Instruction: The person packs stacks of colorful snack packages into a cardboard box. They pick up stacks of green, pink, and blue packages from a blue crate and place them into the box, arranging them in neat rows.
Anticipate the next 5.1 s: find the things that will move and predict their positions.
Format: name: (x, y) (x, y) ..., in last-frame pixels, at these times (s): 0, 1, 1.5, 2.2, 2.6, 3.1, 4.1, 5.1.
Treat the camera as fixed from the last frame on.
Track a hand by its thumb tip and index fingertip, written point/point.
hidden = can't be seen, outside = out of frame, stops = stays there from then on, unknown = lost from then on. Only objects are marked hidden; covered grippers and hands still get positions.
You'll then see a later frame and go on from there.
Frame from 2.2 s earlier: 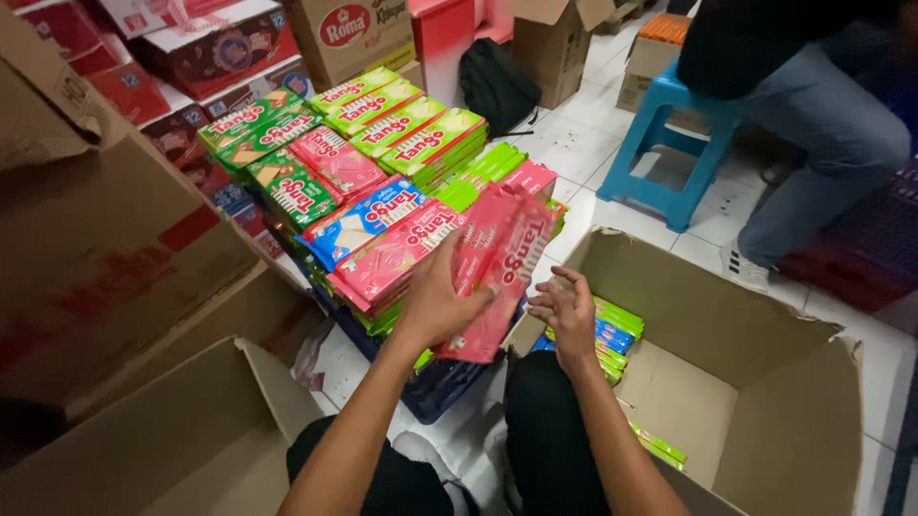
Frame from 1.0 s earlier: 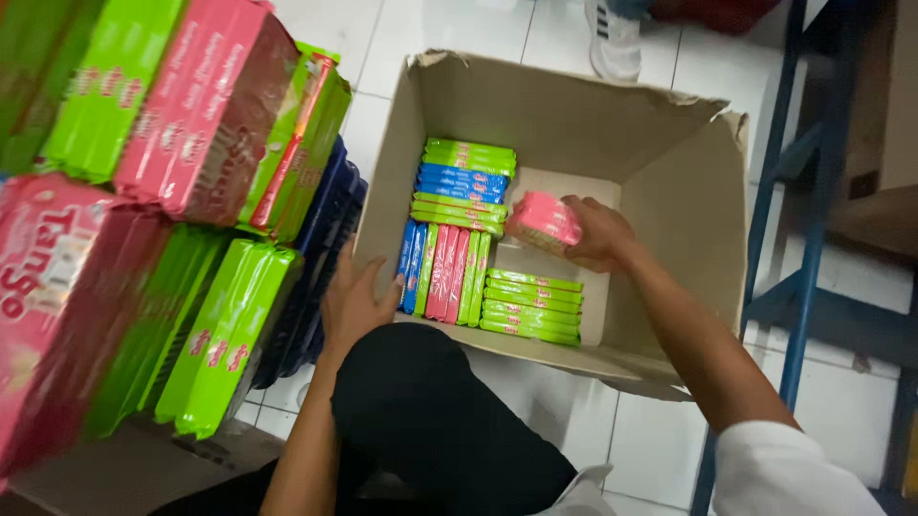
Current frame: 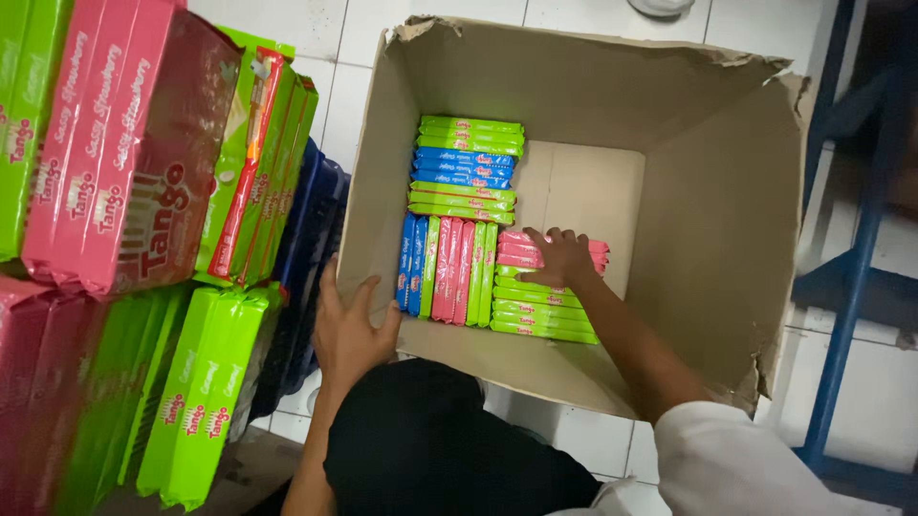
pink wafer pack stack: (36, 394) (36, 394) (36, 394) (36, 394) outside outside (614, 210) (634, 271)
left hand: (394, 308)/(377, 282) (382, 306)/(371, 283) (380, 284)/(380, 274) outside (9, 480)/outside outside (355, 311)/(354, 277) (372, 306)/(390, 283)
right hand: (517, 278)/(527, 231) (539, 253)/(540, 228) (268, 353)/(255, 330) (222, 388)/(230, 366) (228, 390)/(227, 371) (222, 380)/(217, 363) (616, 225)/(713, 113) (603, 270)/(651, 238)

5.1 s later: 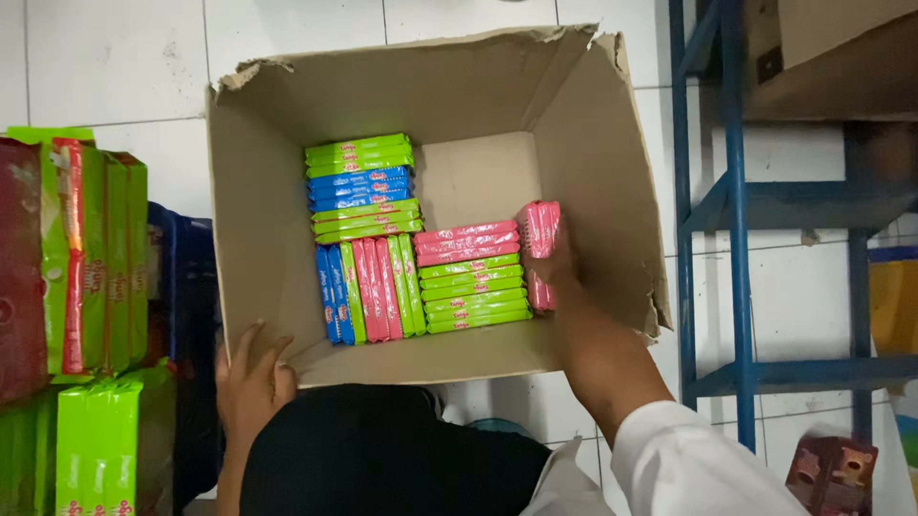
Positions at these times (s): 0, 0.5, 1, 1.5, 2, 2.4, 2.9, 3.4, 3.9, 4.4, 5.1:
pink wafer pack stack: (542, 254) (535, 261) (536, 261) (530, 277) stops
blue wafer pack stack: outside outside outside outside outside outside outside outside outside (323, 253) (530, 152)
left hand: (279, 367)/(292, 339) (277, 365)/(290, 338) (282, 361)/(291, 342) (274, 369)/(262, 341) outside outside outside outside outside (135, 451)/(113, 384) (280, 367)/(254, 322)
right hand: (518, 259)/(554, 216) (518, 273)/(532, 229) (501, 289)/(513, 243) (497, 239)/(502, 216) outside outside outside outside outside (309, 362)/(352, 201) (508, 171)/(550, 131)

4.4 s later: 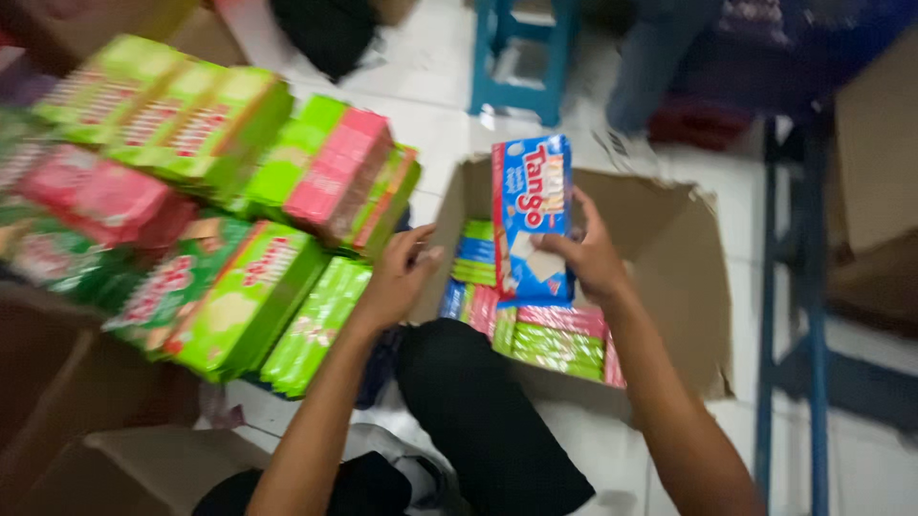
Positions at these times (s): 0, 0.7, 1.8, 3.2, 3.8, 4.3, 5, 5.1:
blue wafer pack stack: (534, 219) (640, 261) (631, 273) hidden hidden hidden (637, 269) (637, 269)
dark green wafer pack stack: (60, 262) (60, 262) (60, 262) (60, 262) (26, 243) (27, 283) (352, 206) (419, 207)
left hand: (436, 253)/(433, 228) (441, 313)/(437, 280) (430, 312)/(426, 277) (123, 280)/(102, 282) (29, 226)/outside (20, 287)/(19, 290) (342, 231)/(309, 192) (378, 220)/(371, 199)
right hand: (533, 239)/(568, 190) (622, 264)/(659, 249) (616, 286)/(631, 257) (312, 245)/(310, 244) (278, 257)/(279, 259) (270, 257)/(271, 254) (356, 222)/(379, 147) (421, 216)/(446, 154)

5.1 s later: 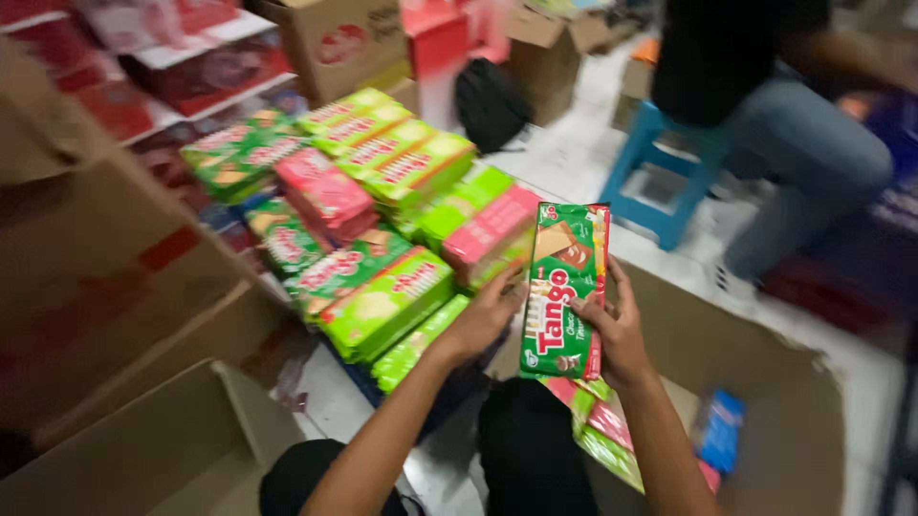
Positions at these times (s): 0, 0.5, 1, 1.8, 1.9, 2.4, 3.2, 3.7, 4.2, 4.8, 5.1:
dark green wafer pack stack: (565, 291) (697, 384) (707, 381) (704, 392) (704, 391) (703, 391) (711, 395) stops
pink wafer pack stack: (326, 193) (326, 193) (326, 193) (326, 193) (326, 193) (326, 193) (326, 193) (326, 193) (326, 193) (339, 176) (339, 180)
left hand: (532, 290)/(523, 269) (530, 374)/(532, 351) (542, 374)/(538, 354) (538, 369)/(533, 351) (537, 369)/(533, 351) (537, 371)/(533, 351) (542, 364)/(530, 350) (544, 368)/(543, 350) (385, 291)/(380, 284) (366, 151)/(328, 144) (364, 157)/(323, 147)
right hand: (571, 300)/(603, 256) (698, 383)/(735, 373) (693, 383)/(729, 373) (684, 402)/(713, 394) (684, 402)/(713, 394) (680, 403)/(711, 393) (664, 410)/(682, 415) (558, 296)/(555, 268) (452, 263)/(451, 257) (426, 271)/(427, 267) (429, 268)/(430, 266)

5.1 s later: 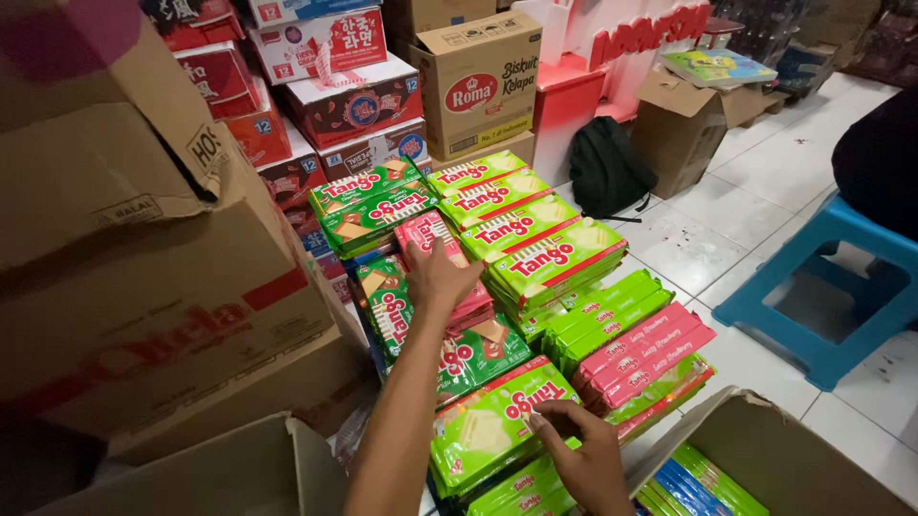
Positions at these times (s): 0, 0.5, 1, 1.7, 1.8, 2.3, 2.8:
pink wafer pack stack: (443, 267) (571, 418) (592, 424) outside outside outside outside
left hand: (481, 261)/(438, 237) (563, 424)/(559, 382) outside/(647, 445) outside/(658, 509) outside/(651, 503) outside/(647, 489) outside/(645, 490)
right hand: (535, 418)/(535, 414) outside (643, 504)/(672, 408) outside outside outside outside

